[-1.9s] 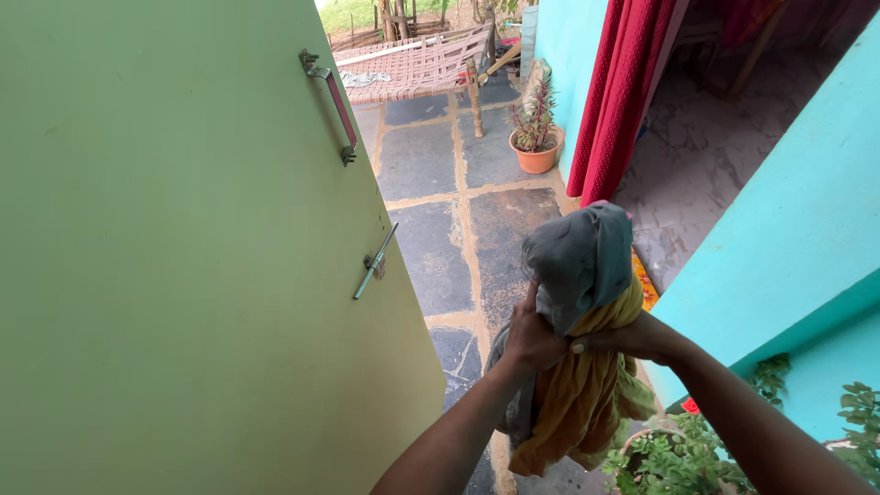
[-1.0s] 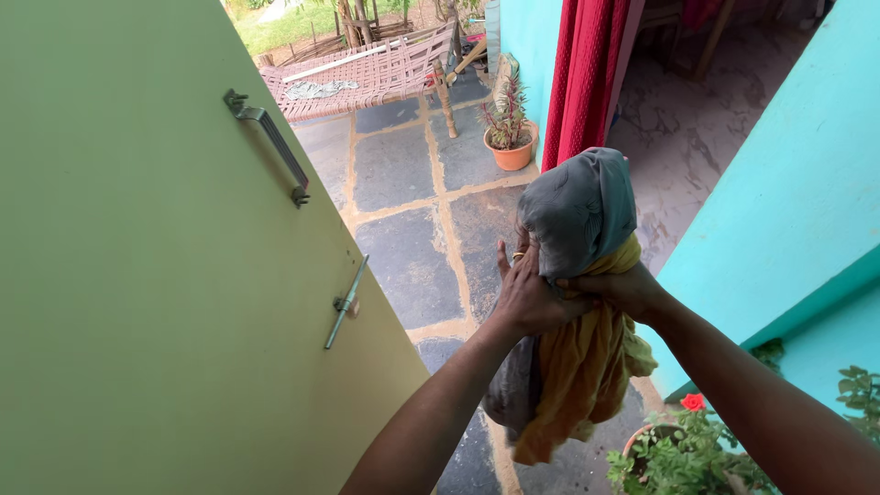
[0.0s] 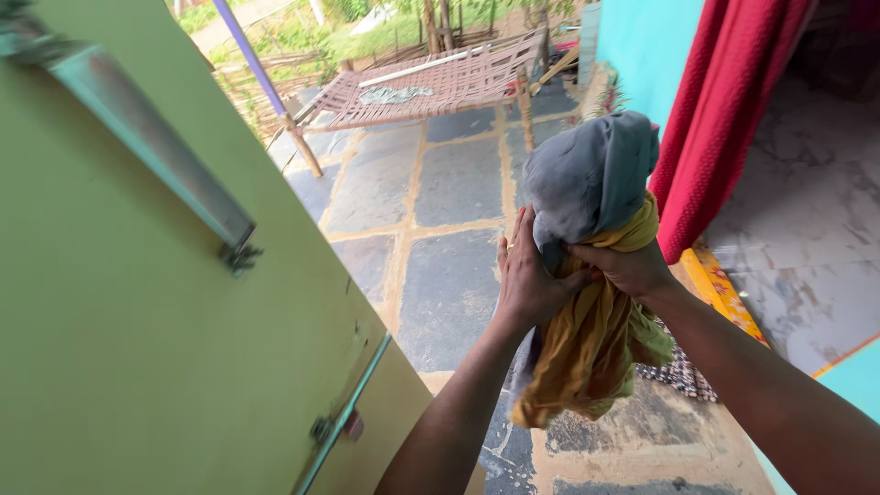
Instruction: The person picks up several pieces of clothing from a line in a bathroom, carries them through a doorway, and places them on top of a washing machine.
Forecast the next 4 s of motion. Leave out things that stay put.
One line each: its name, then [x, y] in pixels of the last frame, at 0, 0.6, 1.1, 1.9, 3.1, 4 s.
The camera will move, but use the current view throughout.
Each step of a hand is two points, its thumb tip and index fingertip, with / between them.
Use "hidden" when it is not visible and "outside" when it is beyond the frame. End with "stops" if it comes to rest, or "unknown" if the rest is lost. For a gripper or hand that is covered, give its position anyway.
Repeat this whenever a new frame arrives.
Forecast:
grey and mustard clothes bundle: [591, 272] [574, 139] [510, 114] [345, 132] [114, 277] outside
left hand: [592, 278]/[526, 205] [575, 181]/[523, 139] [500, 169]/[447, 142] [358, 175]/[300, 160] [190, 339]/[115, 383] outside
right hand: [574, 252]/[580, 206] [556, 152]/[553, 130] [498, 133]/[492, 117] [332, 142]/[321, 128] [103, 318]/[78, 321] outside

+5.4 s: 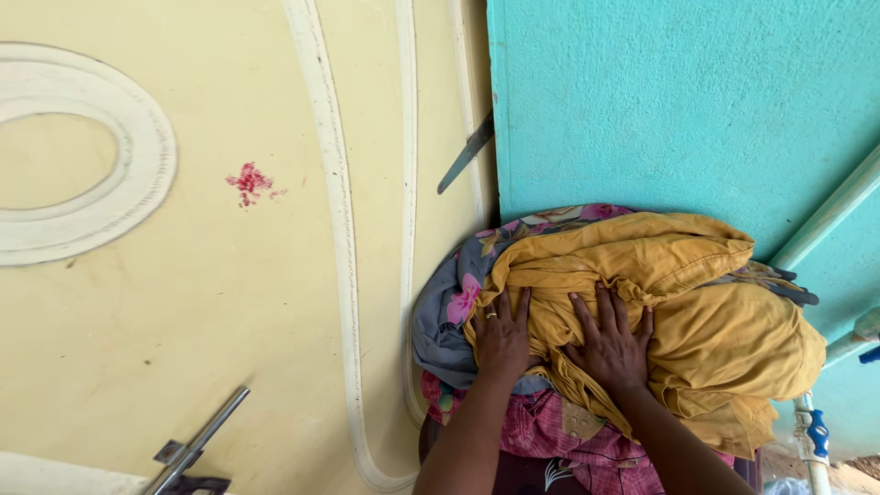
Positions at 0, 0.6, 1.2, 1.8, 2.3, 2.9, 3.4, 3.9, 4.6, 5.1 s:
grey and mustard clothes bundle: [626, 309] [609, 338] [518, 471] [518, 471] [518, 471] [518, 471] hidden hidden hidden hidden
left hand: [540, 356]/[522, 287] [534, 395]/[519, 321] outside outside outside outside outside outside/[52, 486] [194, 353]/[187, 296] [270, 250]/[271, 201]
right hand: [563, 345]/[576, 293] [576, 357]/[579, 307] [538, 455]/[536, 421] outside outside outside outside outside/[122, 453] [246, 334]/[249, 289] [315, 241]/[330, 204]

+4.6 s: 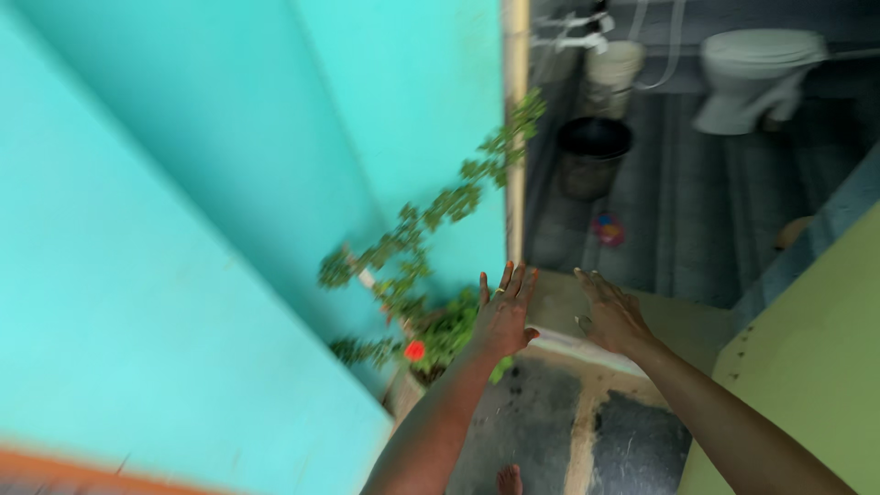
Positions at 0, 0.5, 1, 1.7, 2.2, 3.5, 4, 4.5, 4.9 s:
left hand: [534, 338]/[533, 274] [582, 229]/[591, 173] [639, 167]/[655, 119] [740, 90]/[752, 45] [796, 64]/[820, 25] outside outside outside outside
right hand: [580, 322]/[581, 270] [633, 222]/[651, 180] [698, 174]/[716, 137] [776, 97]/[796, 63] [825, 72]/[857, 46] outside outside outside outside

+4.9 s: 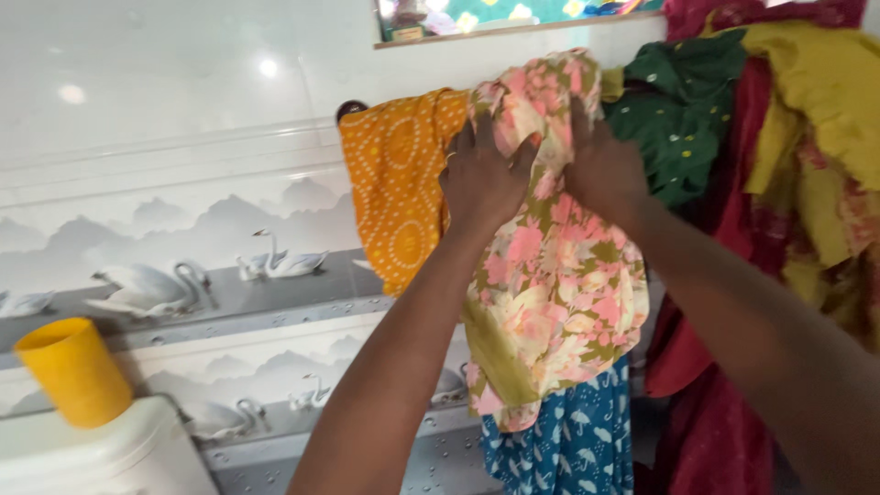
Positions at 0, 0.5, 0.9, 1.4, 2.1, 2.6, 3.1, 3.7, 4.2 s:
blue umbrella-print cloth: [564, 440] [564, 440] [564, 440] [564, 440] [564, 440] [564, 440] [536, 324] [555, 336] outside
pink and olive floral garment: [550, 247] [551, 237] [551, 248] [559, 249] [595, 278] [656, 286] stops
left hand: [540, 147]/[489, 109] [595, 152]/[490, 107] [579, 236]/[520, 167] [562, 310]/[540, 246] [624, 385]/[602, 328] [541, 257]/[545, 228] [532, 231]/[516, 215] [563, 392]/[553, 380] outside/[569, 479]
right hand: [568, 170]/[582, 96] [575, 211]/[584, 203] [566, 308]/[578, 313] [632, 292]/[631, 273] [617, 173]/[628, 104] [719, 177]/[710, 113] [576, 194]/[557, 147] [558, 228]/[584, 171] [601, 459]/[577, 450]

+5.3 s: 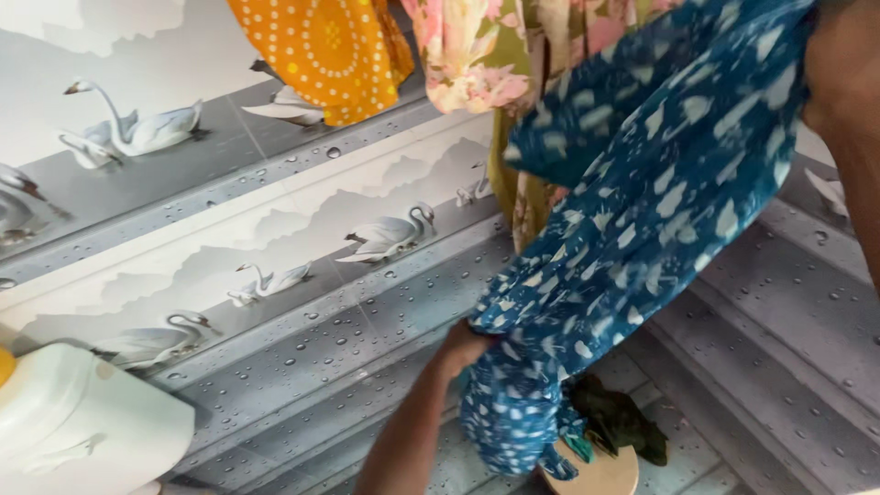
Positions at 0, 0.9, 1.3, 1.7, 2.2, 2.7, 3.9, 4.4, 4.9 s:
blue umbrella-print cloth: [626, 227] [643, 268] [752, 218] [761, 329] [665, 327] [793, 280] [471, 351] [507, 408] [526, 438]
left hand: [501, 337]/[487, 320] [637, 287]/[600, 215] [656, 386]/[635, 348] [583, 296]/[580, 280] [663, 258]/[660, 228] [680, 345]/[666, 323] [486, 332]/[468, 311] [518, 398]/[508, 369] [545, 439]/[533, 413]

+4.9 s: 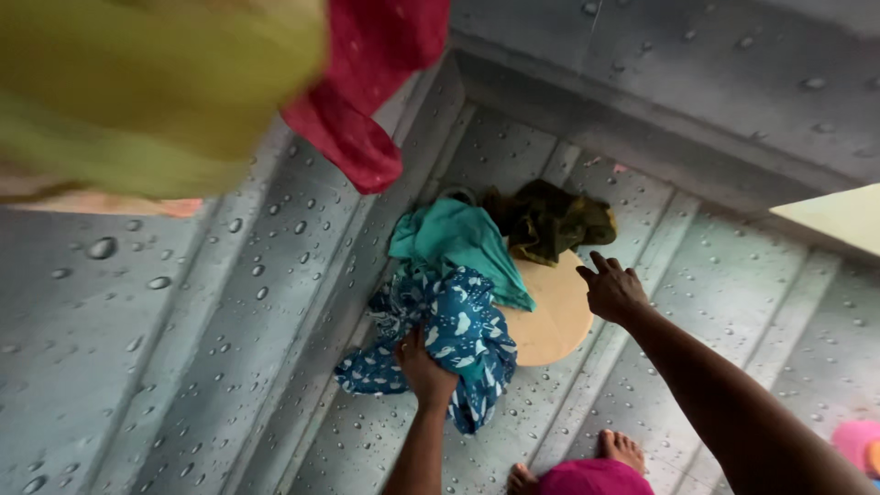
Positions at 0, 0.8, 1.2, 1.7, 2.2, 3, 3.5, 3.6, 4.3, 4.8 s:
blue umbrella-print cloth: [443, 337] [439, 343] [436, 350] [406, 372] outside hidden hidden hidden hidden hidden
teal and olive clothes bunch: [502, 237] [506, 242] [506, 241] [484, 263] [629, 338] hidden hidden hidden hidden hidden
left hand: [460, 347]/[428, 323] [457, 348]/[426, 331] [451, 358]/[417, 342] [404, 374]/[347, 361] outside/[226, 449] unknown
right hand: [591, 293]/[576, 267] [524, 306]/[526, 290] [534, 295]/[531, 284] [535, 230]/[541, 218] [775, 163]/[777, 140] unknown

